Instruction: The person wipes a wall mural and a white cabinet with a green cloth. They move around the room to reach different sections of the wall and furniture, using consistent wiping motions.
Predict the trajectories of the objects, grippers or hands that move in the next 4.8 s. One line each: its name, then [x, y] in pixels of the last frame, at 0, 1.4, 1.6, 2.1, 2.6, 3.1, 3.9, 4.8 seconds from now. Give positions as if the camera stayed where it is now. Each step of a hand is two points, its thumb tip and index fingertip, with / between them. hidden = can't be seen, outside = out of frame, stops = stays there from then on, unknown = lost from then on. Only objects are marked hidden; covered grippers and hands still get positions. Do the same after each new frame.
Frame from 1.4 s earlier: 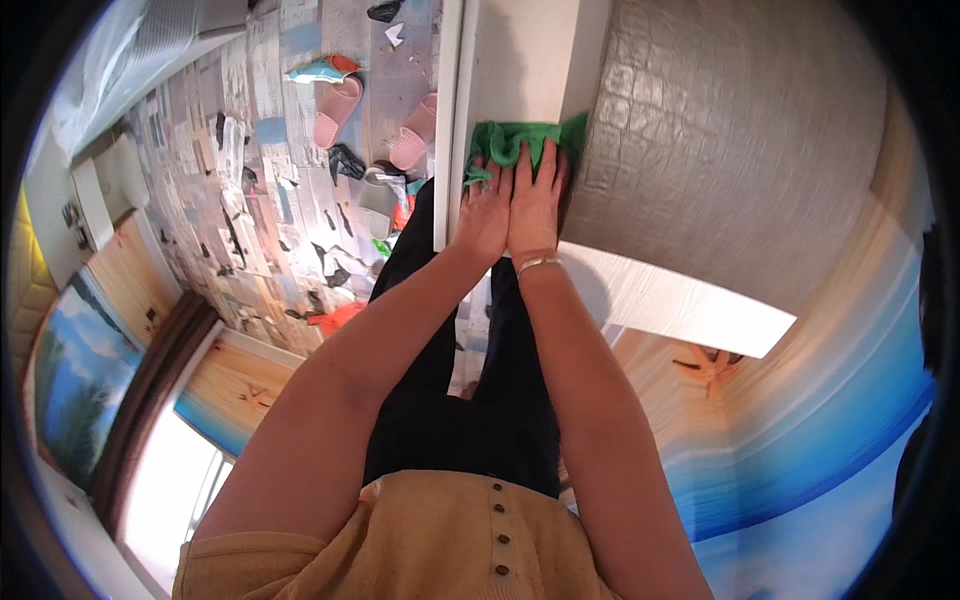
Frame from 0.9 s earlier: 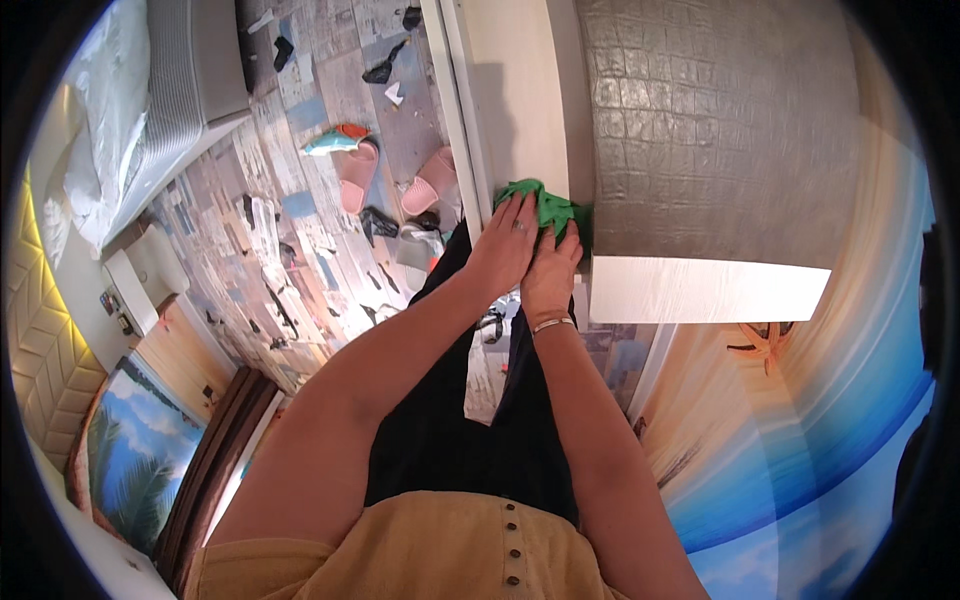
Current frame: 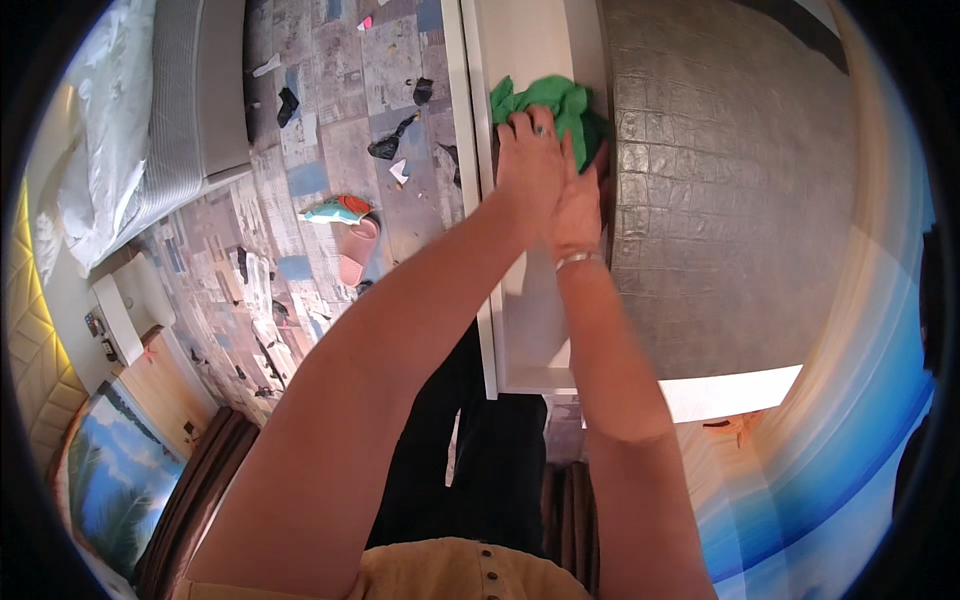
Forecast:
green cloth: [549, 109] [537, 25] [543, 83] outside outside [526, 36] [499, 6] [535, 261]
white cabinet drawer: [537, 157] [537, 157] [537, 157] [537, 157] [537, 157] [537, 157] [601, 151] [514, 151]
left hand: [547, 168]/[539, 123] [526, 75]/[543, 39] [525, 127]/[547, 90] [529, 10]/outside outside [504, 66]/[528, 35] [488, 84]/[494, 72] [502, 265]/[518, 260]
right hand: [543, 180]/[562, 137] [530, 70]/[554, 38] [519, 126]/[555, 95] [528, 2]/outside outside [519, 78]/[534, 54] [462, 34]/[453, 18] [507, 285]/[521, 256]

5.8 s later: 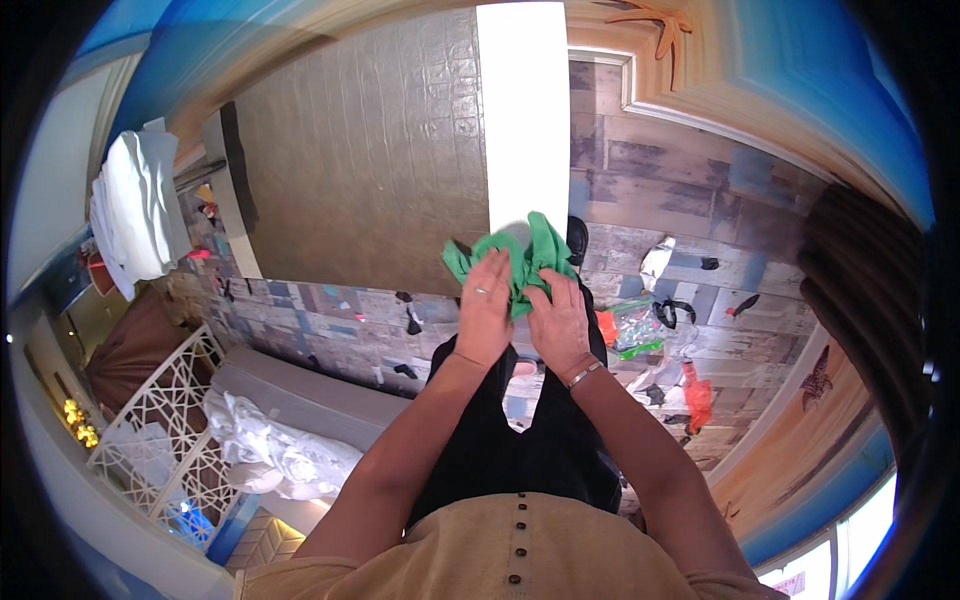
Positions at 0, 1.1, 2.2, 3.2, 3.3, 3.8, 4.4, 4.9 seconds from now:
green cloth: [514, 262] [542, 55] [558, 67] [546, 197] [545, 200] [552, 208] [549, 191] [503, 142]
left hand: [506, 297]/[511, 266] [562, 106]/[577, 75] [549, 86]/[536, 72] [524, 206]/[523, 196] [523, 207]/[520, 196] [542, 238]/[535, 225] [550, 244]/[549, 231] [476, 213]/[468, 150]
right hand: [534, 311]/[527, 289] [573, 98]/[574, 88] [538, 90]/[530, 83] [544, 225]/[532, 229] [542, 224]/[529, 230] [549, 240]/[536, 242] [565, 236]/[559, 244] [546, 179]/[553, 158]

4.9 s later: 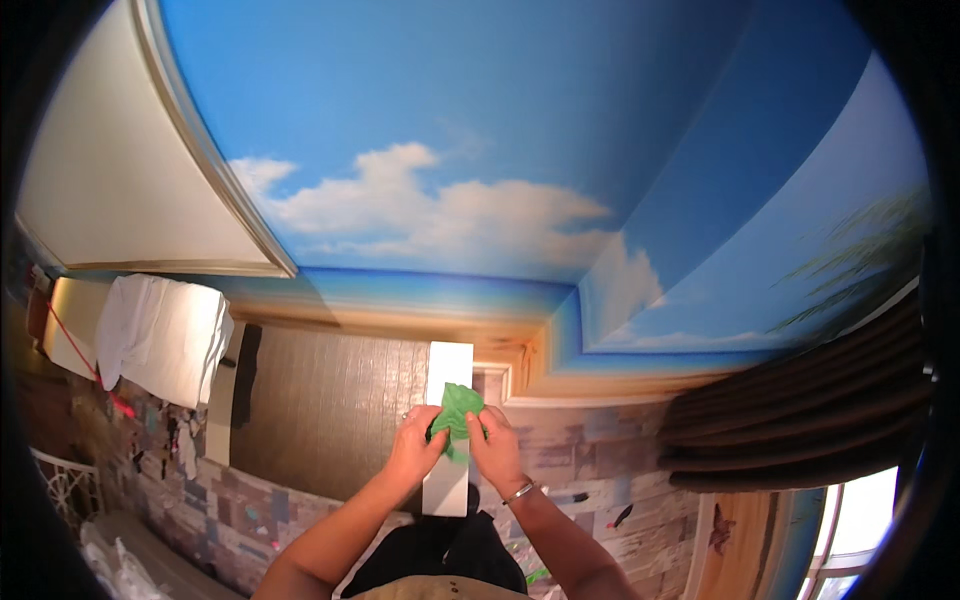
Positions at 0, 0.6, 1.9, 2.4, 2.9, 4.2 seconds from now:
green cloth: [458, 409] [468, 43] [548, 24] [434, 43] [351, 47] [281, 56]
left hand: [445, 433]/[445, 411] [480, 116]/[478, 69] [580, 89]/[583, 38] [464, 92]/[449, 41] [390, 88]/[369, 39] [329, 91]/[300, 50]
right hand: [471, 420]/[472, 415] [511, 106]/[504, 71] [582, 78]/[607, 49] [453, 88]/[465, 55] [384, 85]/[385, 63] [309, 94]/[309, 73]

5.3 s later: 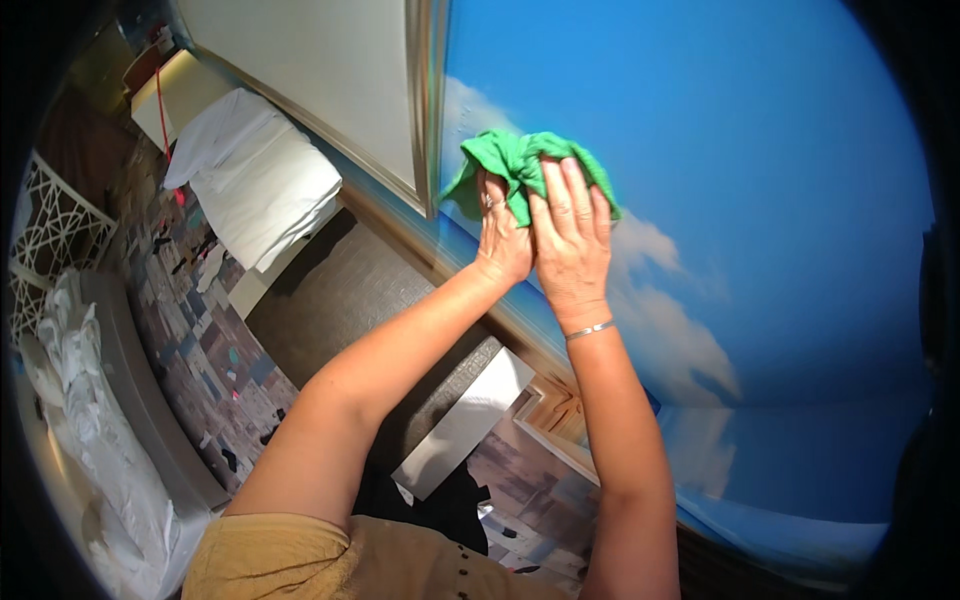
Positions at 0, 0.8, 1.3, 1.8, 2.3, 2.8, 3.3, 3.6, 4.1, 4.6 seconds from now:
green cloth: [525, 165] [649, 273] [636, 301] [629, 331] [628, 358] [634, 377] [637, 386] [602, 377] [609, 391] [580, 337]
left hand: [551, 213]/[532, 167] [637, 322]/[660, 294] [618, 350]/[647, 327] [610, 365]/[646, 354] [597, 385]/[619, 375] [631, 403]/[634, 396] [619, 403]/[634, 400] [594, 398]/[607, 395] [601, 400]/[612, 397] [575, 365]/[585, 344]
right hand: [542, 220]/[540, 202] [635, 330]/[658, 316] [621, 348]/[652, 340] [612, 364]/[646, 355] [592, 366]/[631, 367] [608, 382]/[628, 376] [596, 380]/[623, 387] [577, 377]/[602, 382] [591, 398]/[600, 394] [584, 361]/[603, 359]

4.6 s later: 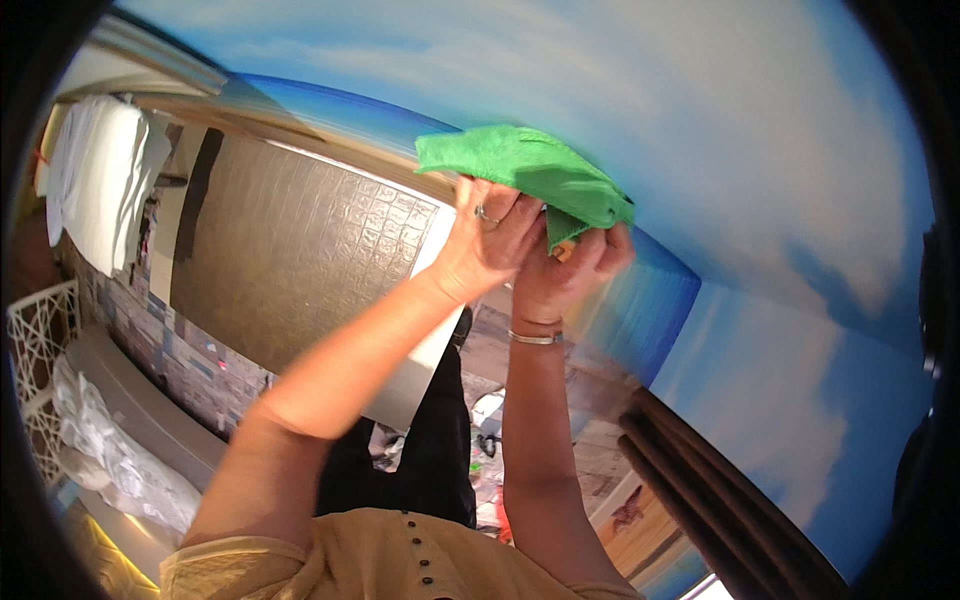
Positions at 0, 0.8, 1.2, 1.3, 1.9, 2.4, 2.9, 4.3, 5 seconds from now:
green cloth: [533, 172] [550, 173] [399, 98] [417, 85] [320, 84] [373, 133] [364, 100] [197, 491] [104, 420]
left hand: [535, 224]/[545, 183] [570, 201]/[536, 158] [390, 106]/[350, 82] [422, 97]/[375, 65] [330, 95]/[315, 82] [388, 132]/[364, 112] [423, 133]/[389, 81] [220, 511]/[203, 460] [93, 409]/[95, 399]
right hand: [553, 213]/[585, 205] [532, 199]/[547, 189] [425, 123]/[444, 125] [446, 126]/[471, 119] [323, 126]/[338, 104] [401, 180]/[404, 146] [364, 157]/[381, 117] [183, 504]/[181, 492] [100, 425]/[99, 404]

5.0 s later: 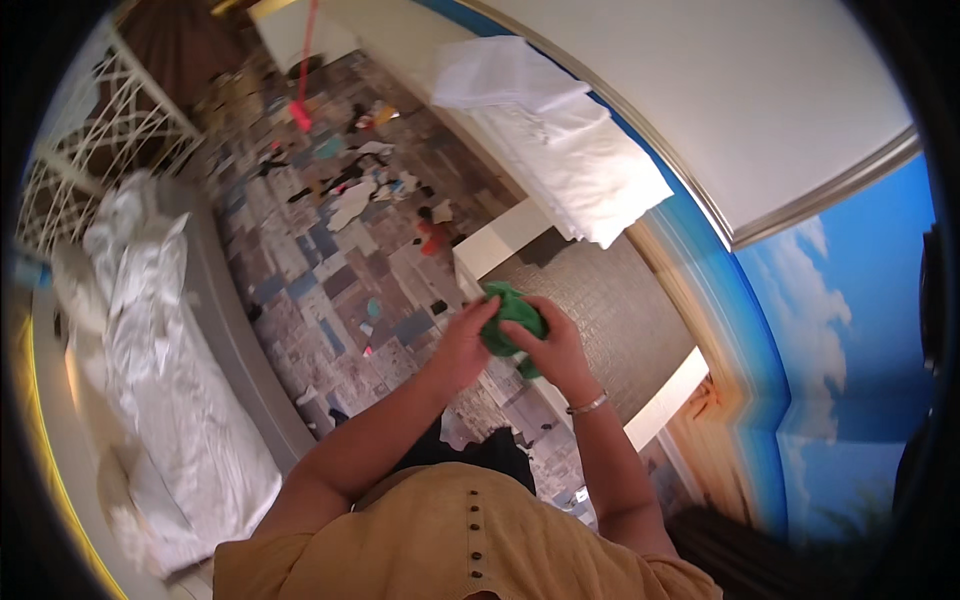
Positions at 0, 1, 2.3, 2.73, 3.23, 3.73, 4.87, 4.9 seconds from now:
green cloth: [511, 321] [712, 109] [785, 135] [833, 169] [806, 179] [780, 177] [720, 182] [725, 179]
left hand: [492, 297]/[512, 294] [689, 109]/[709, 93] [772, 129]/[799, 129] [814, 160]/[840, 160] [782, 172]/[811, 170] [762, 169]/[789, 173] [710, 177]/[735, 182] [714, 176]/[740, 181]
right hand: [517, 323]/[525, 304] [694, 137]/[720, 128] [772, 138]/[798, 142] [814, 176]/[840, 174] [789, 185]/[812, 179] [768, 186]/[786, 183] [707, 183]/[731, 190] [713, 183]/[737, 190]

